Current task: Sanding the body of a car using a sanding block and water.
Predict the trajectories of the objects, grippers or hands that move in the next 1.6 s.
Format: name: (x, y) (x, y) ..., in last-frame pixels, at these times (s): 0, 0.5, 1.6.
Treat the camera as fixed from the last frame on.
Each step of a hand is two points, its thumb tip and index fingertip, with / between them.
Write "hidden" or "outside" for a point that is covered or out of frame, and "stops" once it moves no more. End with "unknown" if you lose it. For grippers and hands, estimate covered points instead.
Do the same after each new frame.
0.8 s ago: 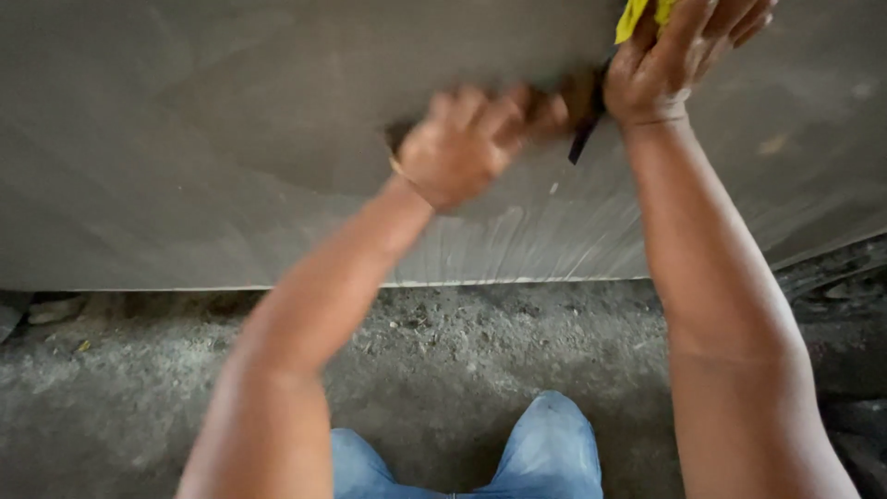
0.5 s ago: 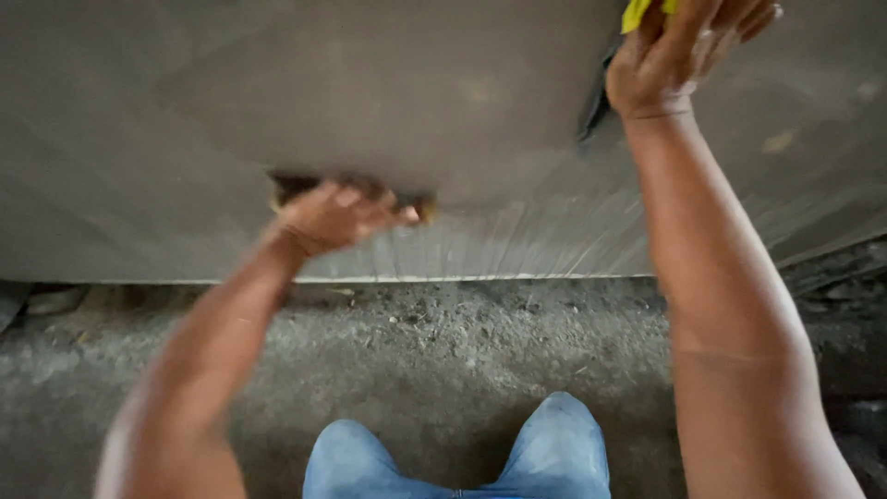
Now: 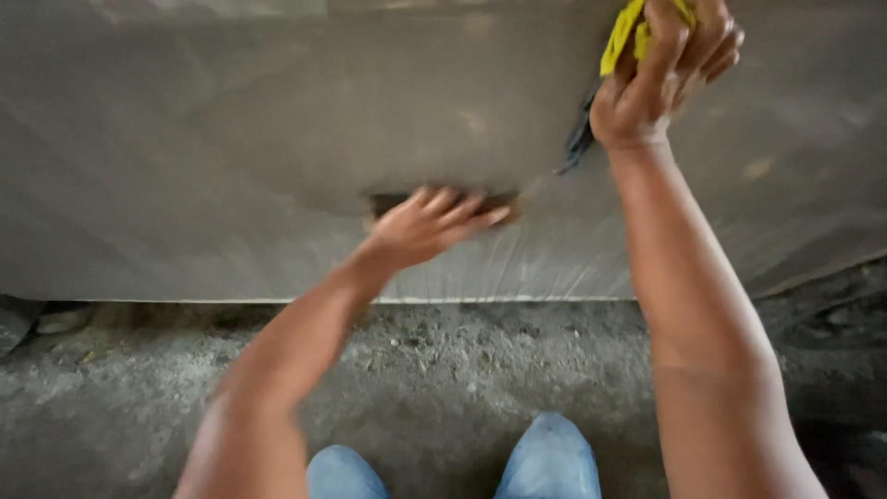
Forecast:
dark brown sanding block: (441, 209) (468, 125) (486, 101)
yellow and dark wet cloth: (624, 53) (587, 82) (593, 91)
left hand: (454, 221)/(497, 205) (477, 148)/(524, 114) (488, 117)/(540, 74)
right hand: (624, 48)/(652, 3) (579, 78)/(592, 63) (576, 85)/(595, 69)

